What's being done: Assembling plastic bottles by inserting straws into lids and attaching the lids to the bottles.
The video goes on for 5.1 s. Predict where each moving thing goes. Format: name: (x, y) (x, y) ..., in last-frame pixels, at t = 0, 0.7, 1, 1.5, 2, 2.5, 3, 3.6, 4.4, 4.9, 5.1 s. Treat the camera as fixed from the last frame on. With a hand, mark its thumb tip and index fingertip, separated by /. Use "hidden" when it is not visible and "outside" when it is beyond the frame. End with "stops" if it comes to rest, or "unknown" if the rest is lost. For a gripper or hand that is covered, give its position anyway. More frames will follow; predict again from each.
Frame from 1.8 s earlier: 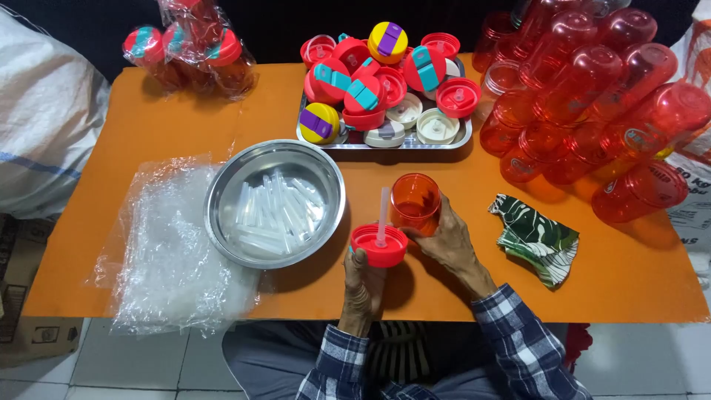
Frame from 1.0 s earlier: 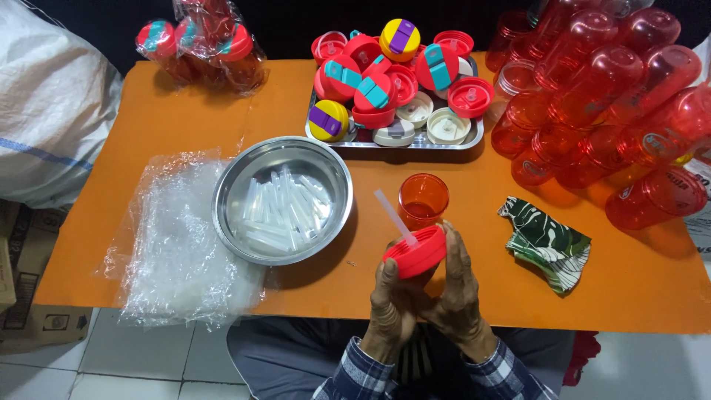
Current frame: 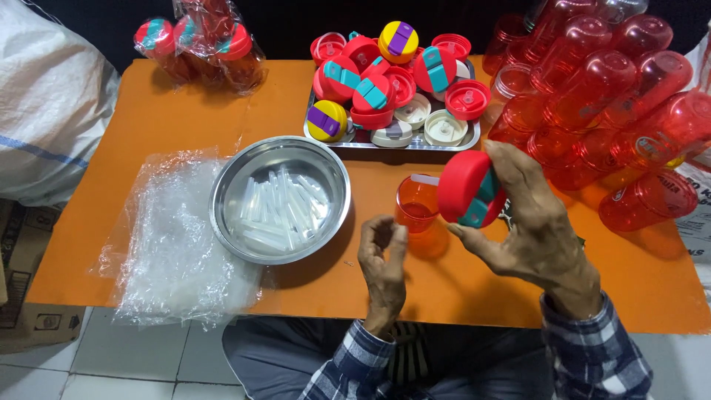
red lid with teal flap and straw: (471, 190) (426, 186) (422, 191) (415, 194) stops
translucent red bottle: (420, 204) (412, 212) (412, 216) stops
left hand: (400, 231)/(396, 221) (441, 217)/(402, 180) (436, 217)/(402, 182) (437, 218)/(401, 183) (428, 216)/(409, 189) (436, 215)/(399, 179) (435, 218)/(400, 182) stops
right hand: (452, 227)/(492, 145) (420, 216)/(417, 153) (419, 216)/(414, 160) (417, 218)/(407, 165) (406, 222)/(417, 169) (425, 225)/(404, 170) (422, 230)/(399, 161) (396, 224)/(407, 155) (396, 217)/(433, 175) (416, 229)/(396, 176) (406, 225)/(403, 170)

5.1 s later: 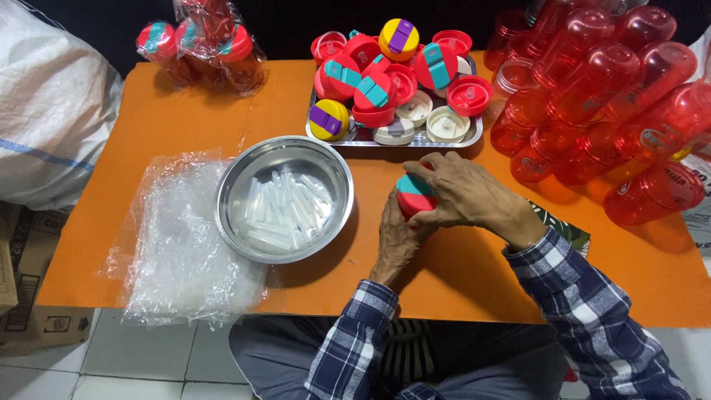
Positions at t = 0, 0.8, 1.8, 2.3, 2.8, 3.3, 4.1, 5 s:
left hand: (442, 217)/(406, 183) (442, 218)/(403, 180) (438, 215)/(405, 182) (440, 214)/(405, 181) (438, 214)/(407, 182) (435, 212)/(408, 182) (437, 216)/(407, 182) (424, 216)/(394, 186)
right hand: (411, 223)/(407, 168) (424, 237)/(405, 166) (409, 223)/(417, 162) (412, 224)/(422, 159) (413, 220)/(429, 160) (411, 220)/(430, 161) (411, 221)/(431, 159) (408, 218)/(445, 159)

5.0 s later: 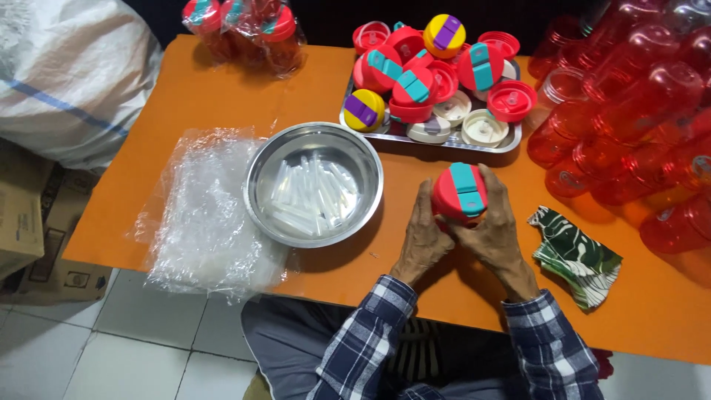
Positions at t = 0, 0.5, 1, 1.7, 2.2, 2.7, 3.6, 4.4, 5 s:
red lid with teal flap and straw: (461, 191) (475, 181) stops
translucent red bottle: (450, 216) (458, 200) stops
clear plastic bag: hidden hidden hidden (209, 202) (170, 175) (73, 143) (303, 165) (360, 189) (402, 230)
left hand: (451, 218)/(425, 185) (455, 237)/(443, 205) (283, 243)/(274, 229) (217, 223)/(209, 211) (158, 205)/(163, 206) (93, 207)/(108, 200) (172, 230)/(255, 191) (291, 208)/(291, 201) (326, 211)/(330, 202)
right hand: (435, 218)/(481, 163) (444, 210)/(510, 159) (339, 230)/(335, 211) (233, 247)/(219, 208) (207, 231)/(200, 189) (203, 220)/(206, 197) (357, 143)/(362, 136) (439, 147)/(433, 142) (494, 195)/(482, 194)

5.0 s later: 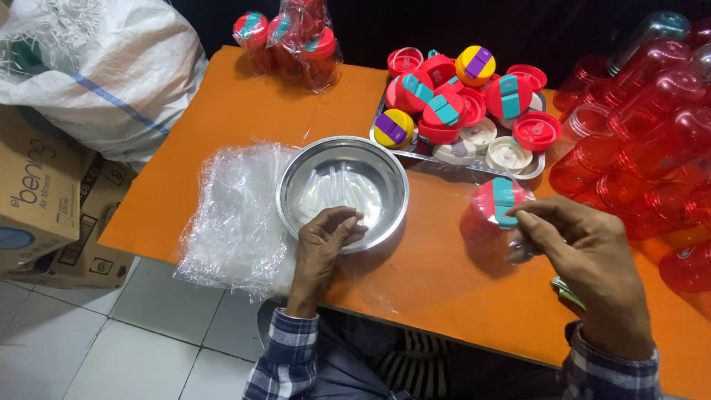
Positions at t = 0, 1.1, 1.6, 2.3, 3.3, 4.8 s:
clear plastic bag: (428, 244) (459, 279) (444, 279) (437, 300) (402, 319) (443, 276)
left hand: (355, 220)/(358, 212) (452, 232)/(448, 231) (426, 229)/(427, 216) (416, 243)/(429, 221) (438, 240)/(474, 211) (438, 246)/(440, 251)
right hand: (521, 218)/(509, 216) (515, 263)/(491, 254) (487, 258)/(483, 250) (472, 254)/(460, 252) (441, 245)/(434, 208) (482, 225)/(471, 224)

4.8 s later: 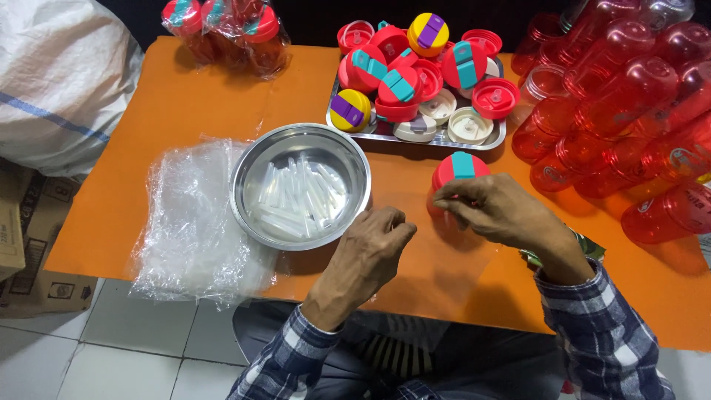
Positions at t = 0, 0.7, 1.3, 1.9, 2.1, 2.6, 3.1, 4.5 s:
red lid with teal flap and straw: (462, 174) (462, 174) (464, 180) (468, 174) (498, 151) (492, 115) (443, 145) (451, 182)
translucent red bottle: (446, 202) (446, 202) (448, 204) (448, 196) (467, 174) (438, 154) (421, 186) (425, 214)
clear plastic bag: (411, 261) (416, 247) (415, 247) (406, 248) (404, 244) (415, 242) (419, 242) (432, 242)
left hand: (403, 231)/(405, 236) (408, 262)/(399, 268) (400, 244)/(398, 246) (396, 227)/(395, 230) (400, 225)/(389, 224) (407, 211)/(394, 213) (416, 201)/(405, 200) (447, 238)/(385, 147)
right hand: (444, 204)/(434, 203) (435, 190)/(432, 190) (452, 213)/(458, 145) (447, 198)/(459, 141) (474, 182)/(498, 117) (472, 172)/(476, 59) (442, 197)/(427, 90) (456, 225)/(425, 140)

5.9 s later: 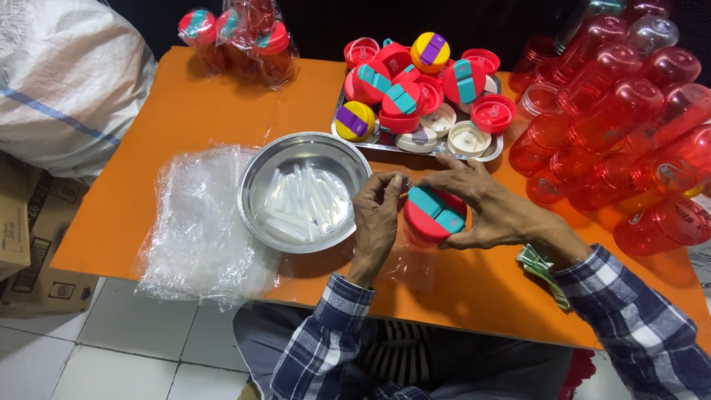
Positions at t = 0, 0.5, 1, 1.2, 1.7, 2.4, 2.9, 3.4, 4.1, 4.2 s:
red lid with teal flap and straw: (435, 210) (429, 211) (428, 208) (432, 205) (427, 206) (429, 205) (424, 201) (428, 207) (448, 191) (447, 190)
clear plastic bag: (414, 244) (408, 246) (410, 248) (420, 243) (425, 236) (426, 231) (422, 233) (420, 239) (434, 228) (433, 228)
left hand: (399, 176)/(406, 175) (400, 179)/(409, 179) (435, 248)/(412, 166) (447, 237)/(411, 164) (444, 245)/(404, 174) (404, 185)/(407, 186) (407, 180)/(408, 184) (422, 181)/(430, 185) (445, 240)/(408, 151) (446, 229)/(433, 165)
right hand: (440, 254)/(420, 183) (440, 244)/(408, 186) (437, 241)/(409, 180) (438, 241)/(414, 172) (447, 200)/(450, 199) (472, 182)/(463, 179) (424, 212)/(425, 187) (424, 239)/(427, 185) (436, 231)/(439, 173) (434, 229)/(442, 169)

